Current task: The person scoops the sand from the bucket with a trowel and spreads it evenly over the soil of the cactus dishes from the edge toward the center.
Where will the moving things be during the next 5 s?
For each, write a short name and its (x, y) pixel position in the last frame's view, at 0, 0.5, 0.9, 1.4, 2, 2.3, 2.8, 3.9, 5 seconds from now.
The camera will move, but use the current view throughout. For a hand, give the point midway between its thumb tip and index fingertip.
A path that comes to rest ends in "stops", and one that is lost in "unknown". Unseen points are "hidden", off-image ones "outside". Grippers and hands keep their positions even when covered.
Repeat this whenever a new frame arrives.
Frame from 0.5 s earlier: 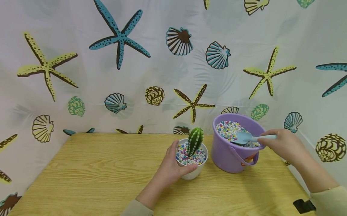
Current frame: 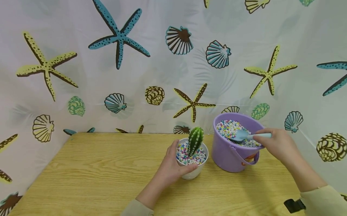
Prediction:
light blue plastic trowel: (249, 137) (249, 134) (246, 133) (244, 131) (246, 130) (248, 130) (250, 131) (250, 139) (234, 151)
right hand: (236, 132) (236, 131) (234, 130) (235, 129) (237, 129) (238, 129) (241, 131) (242, 139) (229, 149)

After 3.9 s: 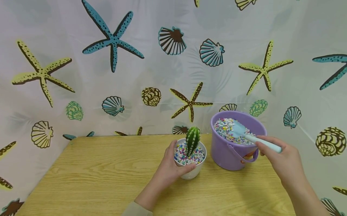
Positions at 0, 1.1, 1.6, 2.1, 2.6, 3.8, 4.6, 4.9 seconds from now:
light blue plastic trowel: (247, 136) (232, 148) (227, 151) (222, 153) (217, 153) (214, 151) (213, 148) (214, 147)
right hand: (239, 136) (227, 146) (223, 149) (217, 150) (212, 150) (208, 149) stops

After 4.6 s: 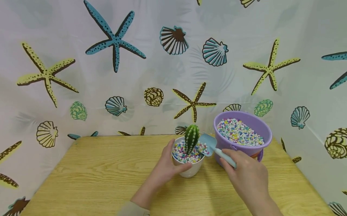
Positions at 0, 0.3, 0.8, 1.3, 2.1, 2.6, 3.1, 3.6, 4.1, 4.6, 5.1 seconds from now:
light blue plastic trowel: (215, 149) (215, 149) (215, 150) (215, 149) (215, 147) (215, 146) (216, 146) (218, 146) (223, 142) (232, 138) (245, 130)
right hand: (207, 151) (207, 151) (206, 153) (205, 152) (206, 151) (206, 150) (207, 150) (209, 149) (215, 145) (225, 140) (236, 134)

